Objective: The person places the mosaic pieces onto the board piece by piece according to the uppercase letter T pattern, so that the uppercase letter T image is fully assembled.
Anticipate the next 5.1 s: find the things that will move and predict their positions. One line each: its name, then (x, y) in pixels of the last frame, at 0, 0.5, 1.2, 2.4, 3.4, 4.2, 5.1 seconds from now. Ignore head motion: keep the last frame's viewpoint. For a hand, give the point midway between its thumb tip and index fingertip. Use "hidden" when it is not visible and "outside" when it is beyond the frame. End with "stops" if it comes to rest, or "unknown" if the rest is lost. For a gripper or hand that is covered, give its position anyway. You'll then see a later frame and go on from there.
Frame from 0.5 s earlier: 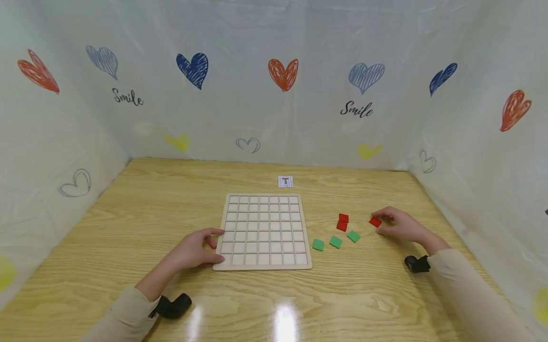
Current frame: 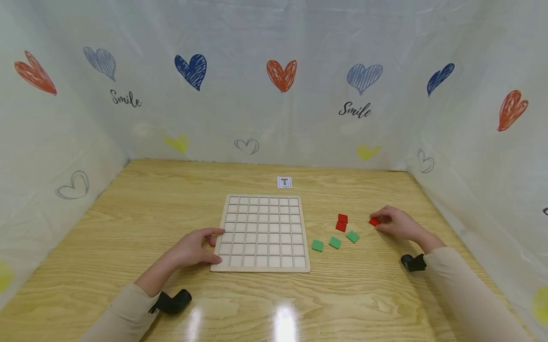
red square tile: (374, 221) (368, 222) (353, 216) (329, 213) (307, 211) (289, 213) (265, 212)
right hand: (374, 224) (368, 223) (354, 218) (327, 214) (303, 213) (285, 215) (261, 213)

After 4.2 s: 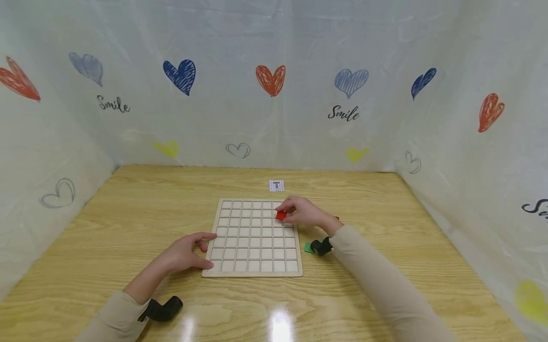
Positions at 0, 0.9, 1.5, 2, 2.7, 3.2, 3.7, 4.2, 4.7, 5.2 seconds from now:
red square tile: (281, 216) (257, 216) (247, 212) stops
right hand: (277, 218) (253, 216) (243, 213) (241, 214) (248, 214) (256, 221) (265, 228) (277, 228) (294, 228) (311, 230)

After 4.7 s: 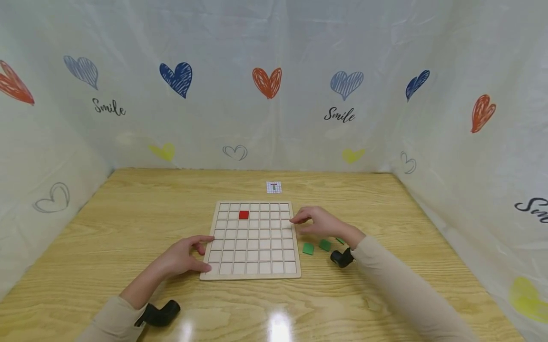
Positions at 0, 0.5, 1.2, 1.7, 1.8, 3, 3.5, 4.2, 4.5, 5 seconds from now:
red square tile: (331, 228) (331, 228) (331, 228) (330, 229) (329, 229) (318, 227) (306, 224) (292, 221) (284, 219) (275, 218)
right hand: (292, 229) (309, 231) (323, 233) (329, 234) (329, 232) (315, 229) (303, 227) (289, 225) (283, 224) (272, 222)

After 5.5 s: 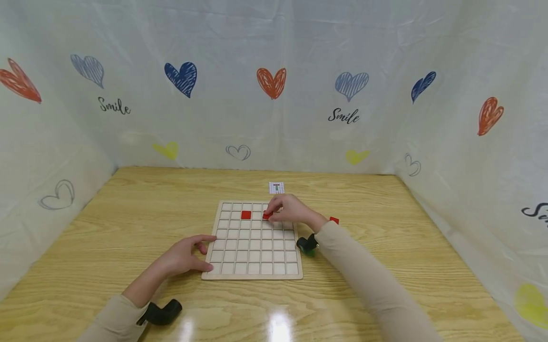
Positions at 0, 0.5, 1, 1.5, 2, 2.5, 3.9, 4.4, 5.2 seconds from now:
red square tile: (267, 216) (257, 214) stops
right hand: (263, 219) (254, 217) (252, 219) (255, 217) (265, 218) (278, 221) (320, 225) (330, 228) (331, 226)

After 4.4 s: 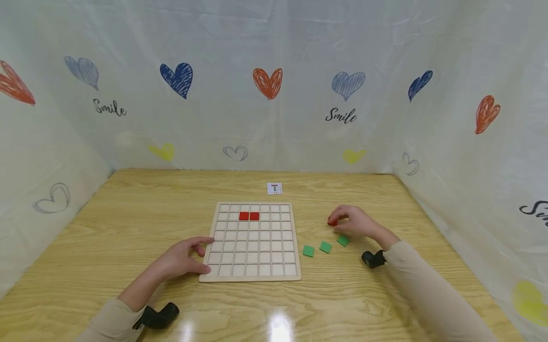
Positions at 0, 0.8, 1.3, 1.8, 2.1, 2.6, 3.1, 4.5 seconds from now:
red square tile: (332, 222) (331, 222) (323, 223) (313, 221) (307, 220) (299, 220) (289, 219) (265, 216)
right hand: (329, 228) (329, 227) (321, 226) (310, 224) (305, 224) (296, 222) (286, 222) (261, 219)

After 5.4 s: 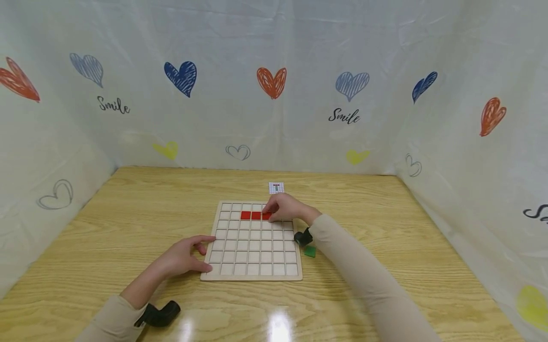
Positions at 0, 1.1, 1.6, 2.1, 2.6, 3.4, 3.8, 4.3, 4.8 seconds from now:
green square tile: (310, 252) (310, 252) (310, 252) (310, 252) (310, 252) (306, 246) (294, 241) (280, 235) (267, 228)
right hand: (262, 219) (279, 229) (292, 243) (301, 251) (307, 258) (302, 250) (291, 245) (276, 238) (263, 231)

